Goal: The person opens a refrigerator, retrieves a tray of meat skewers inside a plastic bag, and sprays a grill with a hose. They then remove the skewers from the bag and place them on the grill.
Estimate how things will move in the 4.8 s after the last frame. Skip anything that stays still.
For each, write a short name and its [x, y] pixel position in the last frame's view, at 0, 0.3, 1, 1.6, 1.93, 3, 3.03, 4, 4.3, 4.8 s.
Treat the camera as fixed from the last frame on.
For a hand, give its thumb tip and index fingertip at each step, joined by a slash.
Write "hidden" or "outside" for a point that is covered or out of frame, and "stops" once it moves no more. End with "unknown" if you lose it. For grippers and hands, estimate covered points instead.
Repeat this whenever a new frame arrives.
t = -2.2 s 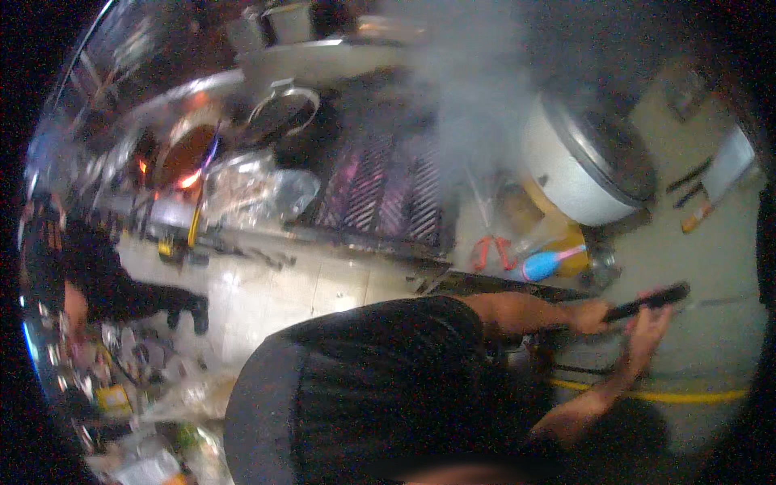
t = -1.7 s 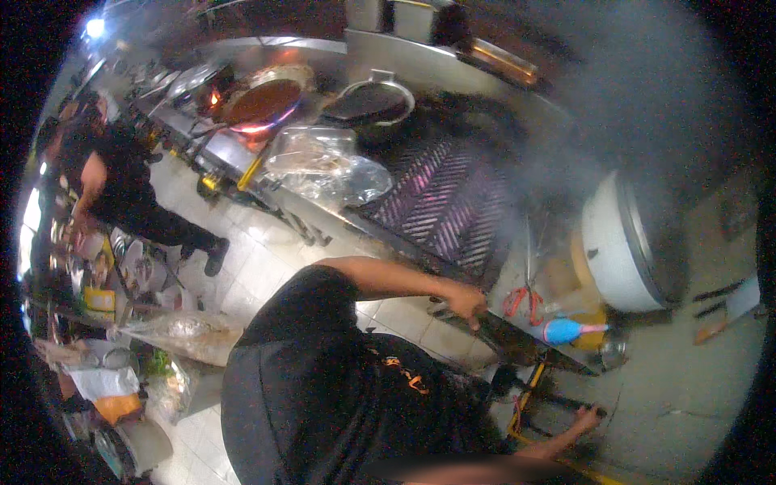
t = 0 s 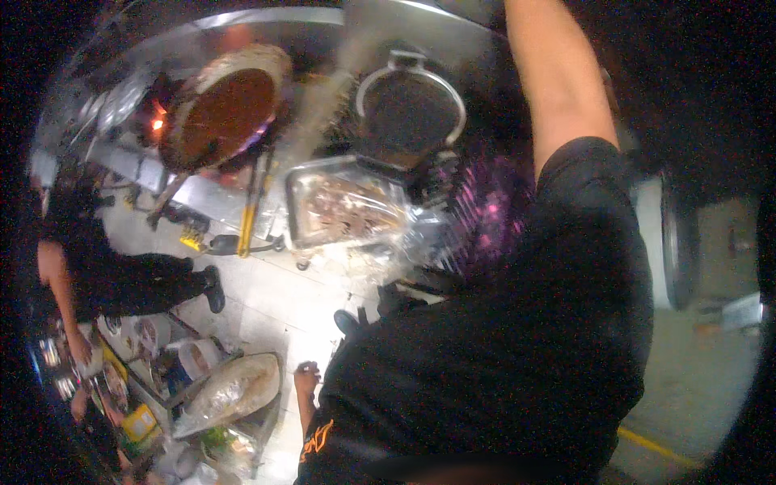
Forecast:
yellow basting brush with dark handle: hidden hidden [525, 187] [479, 246] [486, 246] [578, 13] [575, 18] [518, 175] [473, 166] [450, 133]
flat black frying pan: [405, 118] [405, 118] [405, 118] [405, 118] [405, 118] [405, 118] [405, 118] [395, 109] [391, 101] [398, 93]
left hand: [314, 362]/[311, 361] [301, 342]/[298, 341] [284, 357]/[282, 355] [289, 335]/[288, 332] [290, 340]/[289, 339] [310, 363]/[309, 367] [307, 359]/[305, 363] [341, 154]/[357, 126] [334, 140]/[349, 118] [339, 140]/[346, 109]

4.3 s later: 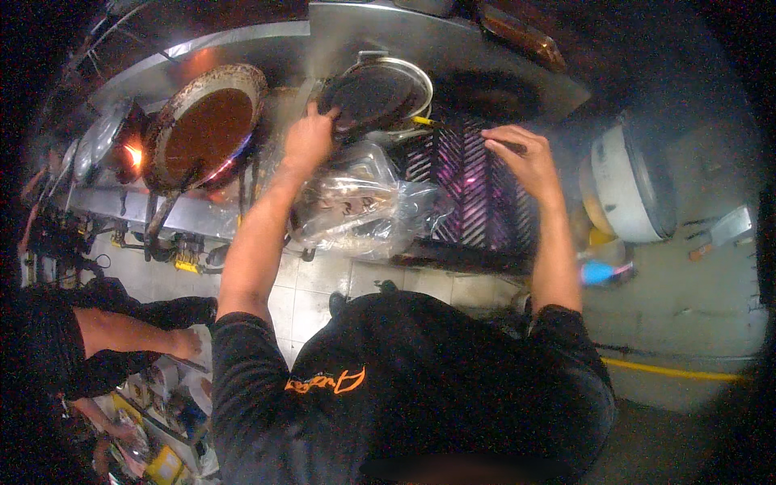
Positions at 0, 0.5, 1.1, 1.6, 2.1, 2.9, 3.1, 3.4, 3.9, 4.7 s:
yellow basting brush with dark handle: [453, 129] [427, 111] [475, 174] [489, 204] [488, 173] [474, 190] [490, 185] [494, 236] [413, 122] [489, 234]
flat black frying pan: [369, 96] [372, 87] [381, 99] [380, 99] [388, 90] [375, 97] [383, 96] [385, 99] [404, 81] [378, 100]
left hand: [324, 133]/[335, 112] [330, 131]/[332, 104] [336, 137]/[340, 113] [337, 132]/[340, 108] [332, 127]/[334, 102] [335, 136]/[340, 110] [338, 133]/[343, 107] [341, 130]/[339, 108] [341, 116]/[337, 97] [335, 136]/[342, 116]
right hand: [492, 143]/[490, 133] [450, 115]/[448, 107] [484, 187]/[484, 181] [500, 219]/[501, 216] [508, 200]/[509, 191] [493, 192]/[492, 187] [496, 203]/[497, 198] [501, 249]/[503, 244] [426, 131]/[429, 124] [503, 244]/[504, 238]

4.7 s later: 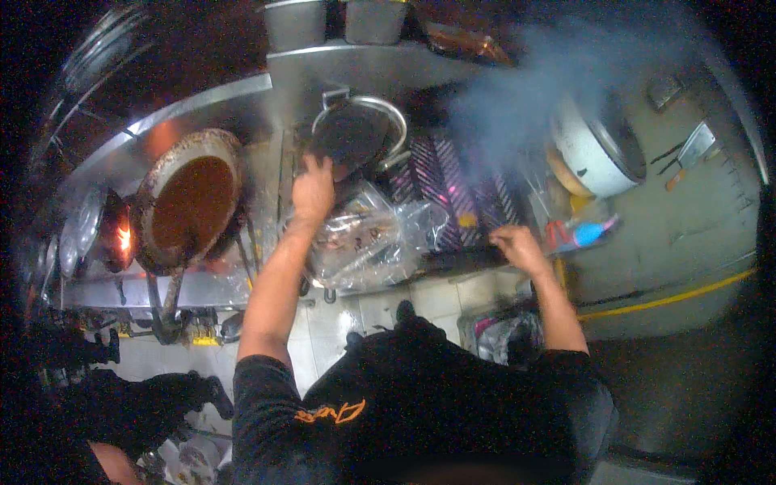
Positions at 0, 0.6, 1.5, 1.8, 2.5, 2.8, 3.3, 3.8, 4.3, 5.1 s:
yellow basting brush with dark handle: [485, 229] outside hidden hidden hidden hidden hidden hidden hidden hidden
left hand: [322, 181]/[323, 161] [326, 213]/[309, 169] [438, 238]/[438, 210] [488, 268]/[486, 249] [505, 279]/[503, 263] [454, 336]/[443, 327] [426, 409]/[414, 412] [415, 394]/[403, 394] [398, 404]/[392, 408] [378, 438]/[377, 441]
right hand: [500, 234]/[499, 229] outside [546, 236]/[548, 232] [544, 230]/[548, 225] [542, 210]/[540, 204] [502, 162]/[502, 159] [525, 171]/[522, 163] [557, 224]/[550, 226] [557, 220]/[554, 229] [468, 256]/[470, 260]

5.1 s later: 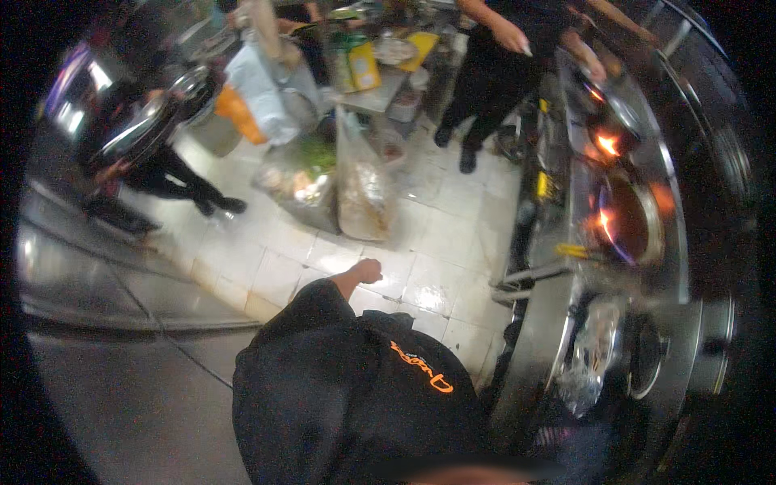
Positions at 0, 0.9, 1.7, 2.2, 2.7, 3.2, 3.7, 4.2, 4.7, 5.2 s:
grey-beige cloth: hidden hidden hidden hidden [192, 53] [192, 53] [199, 53] [164, 102] [123, 192] [132, 293]
left hand: [379, 278]/[372, 274] [289, 334]/[286, 335] [265, 292]/[257, 296] [234, 266]/[231, 271] [186, 211]/[185, 211] [201, 291]/[200, 294] [167, 202]/[168, 210] [193, 197]/[199, 205] [232, 217]/[241, 222] [287, 256]/[297, 256]
right hand: [524, 427]/[516, 429] [458, 285]/[461, 290] [474, 313]/[476, 316] [398, 283]/[404, 286] [241, 186]/[251, 189] [173, 133]/[178, 130] [207, 64]/[209, 58] [165, 116]/[165, 116] [113, 202]/[118, 208] [122, 314]/[136, 328]

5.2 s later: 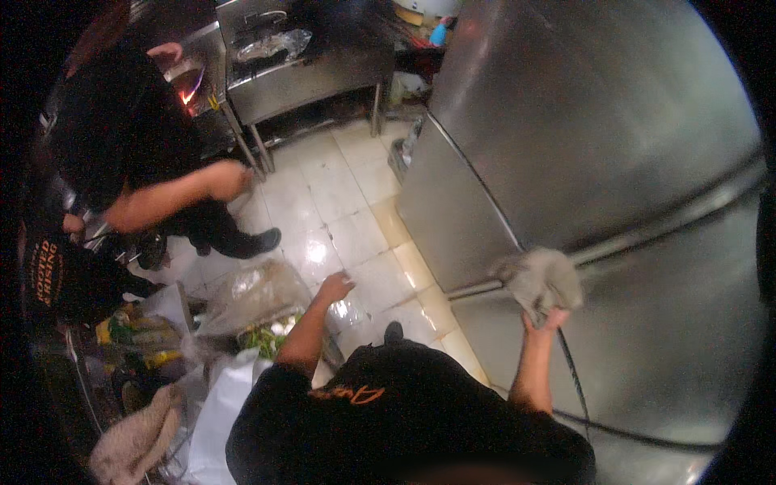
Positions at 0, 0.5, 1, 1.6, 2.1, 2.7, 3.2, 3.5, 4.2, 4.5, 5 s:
grey-beige cloth: [540, 280] [404, 73] [398, 51] [413, 48] [393, 27] [370, 34] [392, 18] [404, 10] [400, 18] [405, 23] [423, 28]
broad steel cleaver: hidden hidden hidden hidden hidden [362, 25] [381, 27] [378, 24] [379, 26] [382, 27] [401, 28]
slotted cast-iron grill grate: hidden [355, 38] [355, 38] [355, 38] [355, 38] [355, 38] [355, 38] [355, 38] [355, 38] [352, 32] [377, 22]
left hand: [355, 283]/[348, 281] [337, 237]/[330, 238] [333, 124]/[327, 126] [310, 116]/[304, 120] [350, 90]/[345, 94] [368, 56]/[370, 62] [398, 27]/[413, 36] [394, 17]/[411, 21] [393, 25]/[401, 27] [401, 27]/[405, 30] [415, 27]/[421, 30]
right hand: [574, 292]/[559, 270] [413, 99]/[412, 90] [395, 58]/[402, 56] [411, 64]/[421, 60] [400, 40]/[400, 42] [382, 45]/[384, 46] [406, 35]/[403, 28] [405, 21]/[406, 22] [393, 28]/[398, 27] [398, 30]/[403, 29] [415, 33]/[420, 34]

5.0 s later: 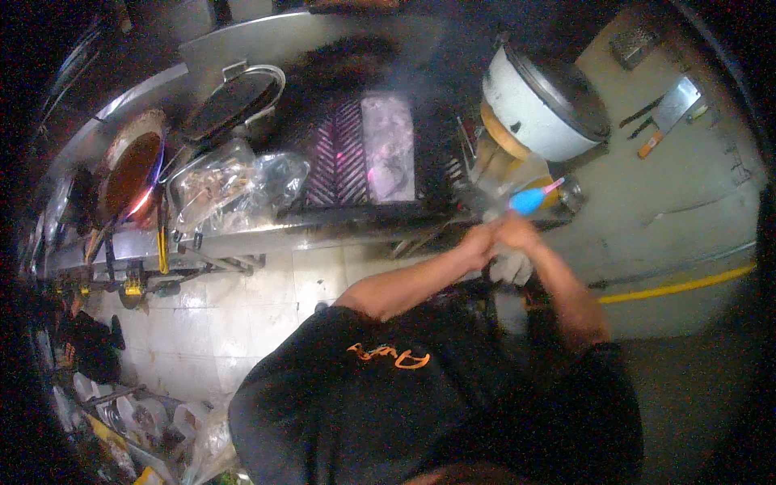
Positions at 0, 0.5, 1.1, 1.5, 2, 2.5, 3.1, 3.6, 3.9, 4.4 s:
grey-beige cloth: [509, 259] [459, 226] [433, 228] [417, 221] [419, 226] [418, 223] [421, 227] [438, 233] [447, 232] [445, 212]
broad steel cleaver: [475, 200] [439, 175] [418, 195] [394, 187] [395, 184] [388, 183] [395, 172] [403, 177] [402, 187] [419, 166]
slotted cast-iron grill grate: [441, 155] [406, 162] stops
left hand: [498, 219]/[505, 224] [462, 232]/[468, 239] [366, 285]/[369, 274] [263, 365]/[259, 370] [257, 357]/[258, 356] [257, 370]/[259, 371] [258, 371]/[259, 369] [252, 366]/[254, 368] [258, 374]/[261, 376] [259, 365]/[258, 362]
right hand: [493, 228]/[501, 225] [455, 242]/[469, 221] [430, 244]/[444, 234] [422, 230]/[432, 221] [416, 231]/[430, 224] [417, 230]/[430, 216] [419, 228]/[432, 214] [418, 227]/[429, 216] [437, 228]/[441, 220] [439, 221]/[450, 211]

